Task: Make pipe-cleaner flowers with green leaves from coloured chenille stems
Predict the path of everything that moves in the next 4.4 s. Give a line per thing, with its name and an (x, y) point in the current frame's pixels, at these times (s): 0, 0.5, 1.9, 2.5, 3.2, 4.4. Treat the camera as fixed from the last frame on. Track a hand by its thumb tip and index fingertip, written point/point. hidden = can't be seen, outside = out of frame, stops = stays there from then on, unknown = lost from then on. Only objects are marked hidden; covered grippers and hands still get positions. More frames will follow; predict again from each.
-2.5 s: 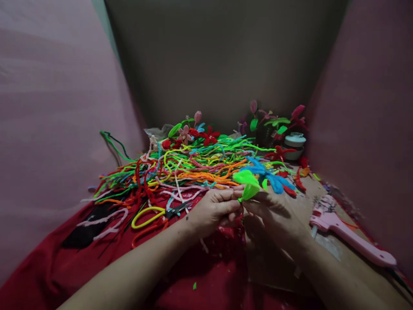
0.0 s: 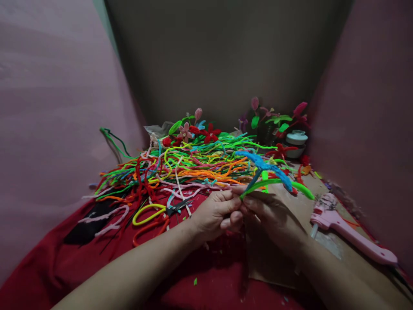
right hand: (243, 198)/(231, 191) (240, 194)/(236, 201) (241, 196)/(230, 190) (244, 194)/(234, 191) (240, 197)/(229, 194) (243, 198)/(235, 205)

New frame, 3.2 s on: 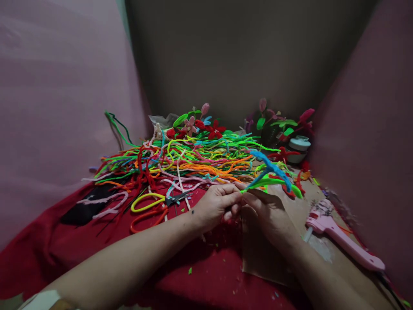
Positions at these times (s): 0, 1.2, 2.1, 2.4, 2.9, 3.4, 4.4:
blue pipe-cleaner flower with green leaf: (262, 177) (263, 175) (266, 176) (268, 176) (265, 172) (259, 168) (256, 167)
left hand: (247, 193)/(240, 205) (245, 193)/(242, 205) (248, 202)/(246, 208) (249, 196)/(248, 205) (251, 192)/(243, 204) (249, 194)/(244, 201) (247, 189)/(242, 199)
right hand: (242, 194)/(231, 190) (244, 195)/(236, 200) (248, 195)/(243, 189) (250, 192)/(243, 187) (247, 191)/(243, 191) (251, 191)/(245, 186) (249, 189)/(244, 194)

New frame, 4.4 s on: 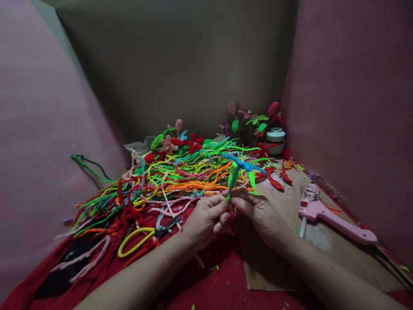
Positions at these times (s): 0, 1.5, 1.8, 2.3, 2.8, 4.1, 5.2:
blue pipe-cleaner flower with green leaf: (235, 175) (241, 178) (244, 179) (246, 182) (238, 179) (237, 178) (247, 180)
left hand: (231, 201)/(230, 212) (232, 203)/(229, 211) (230, 202)/(231, 208) (234, 207)/(237, 213) (235, 208)/(236, 218) (232, 206)/(232, 217) (232, 204)/(236, 215)

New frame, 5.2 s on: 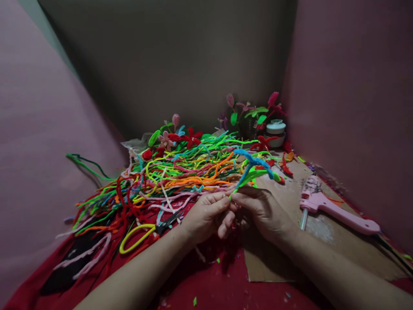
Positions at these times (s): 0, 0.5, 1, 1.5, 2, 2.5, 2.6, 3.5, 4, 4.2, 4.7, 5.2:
blue pipe-cleaner flower with green leaf: (247, 174) (246, 178) (244, 176) (244, 173) (239, 172) (241, 173) (237, 172) (232, 177) (225, 181) (226, 182) (222, 183) (228, 178)
left hand: (232, 199)/(236, 210) (228, 205)/(230, 206) (231, 202)/(232, 208) (230, 198)/(232, 207) (229, 202)/(231, 212) (232, 204)/(234, 208) (231, 201)/(232, 209) (229, 196)/(226, 195) (232, 200)/(227, 206) (231, 200)/(226, 209) (225, 201)/(227, 211) (232, 200)/(231, 202)
right hand: (232, 195)/(232, 205) (230, 199)/(227, 202) (227, 198)/(225, 206) (231, 197)/(226, 207) (231, 202)/(220, 198) (229, 198)/(223, 201) (229, 197)/(222, 202) (223, 204)/(222, 208) (221, 209)/(231, 223) (220, 212)/(238, 226) (223, 221)/(213, 232) (227, 211)/(229, 222)

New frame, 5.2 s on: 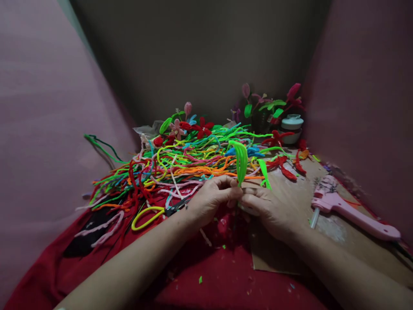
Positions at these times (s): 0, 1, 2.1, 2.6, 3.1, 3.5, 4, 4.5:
blue pipe-cleaner flower with green leaf: (241, 168) (240, 173) (238, 170) (237, 170) (226, 172) (226, 179) (228, 174) (225, 179)
left hand: (244, 189)/(241, 192) (247, 196)/(249, 196) (246, 195)/(235, 198) (243, 195)/(237, 199) (243, 196)/(239, 195) (236, 204)/(236, 204) (233, 190)/(232, 193) (237, 206)/(240, 199)
right hand: (238, 200)/(239, 211) (231, 204)/(231, 218) (236, 203)/(229, 212) (232, 203)/(229, 212) (232, 204)/(236, 220) (234, 221)/(222, 239) (228, 211)/(231, 229) (226, 221)/(229, 242)

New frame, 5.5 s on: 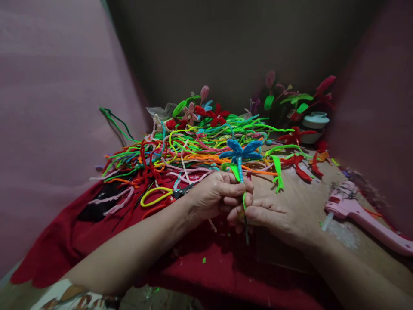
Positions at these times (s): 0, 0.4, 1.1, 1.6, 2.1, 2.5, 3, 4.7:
blue pipe-cleaner flower with green leaf: (240, 169) (250, 176) (247, 170) (252, 177) (252, 179) (250, 179) (252, 179) (248, 183)
scissors with yellow and orange handles: (166, 197) (166, 197) (166, 197) (166, 197) (166, 203) (152, 198) (193, 254) hidden
small roll of yellow-green tape: hidden (245, 219) (256, 216) (264, 215) stops
left hand: (250, 189)/(254, 193) (248, 193)/(261, 192) (247, 190)/(248, 194) (224, 179)/(227, 180) (159, 206)/(165, 200) (166, 205)/(166, 186) (197, 291)/(196, 294) unknown
right hand: (242, 211)/(229, 224) (242, 211)/(232, 234) (247, 207)/(244, 220) (251, 202)/(250, 218) (252, 203)/(243, 209) (251, 204)/(242, 209) (253, 205)/(244, 208) (255, 206)/(245, 209)

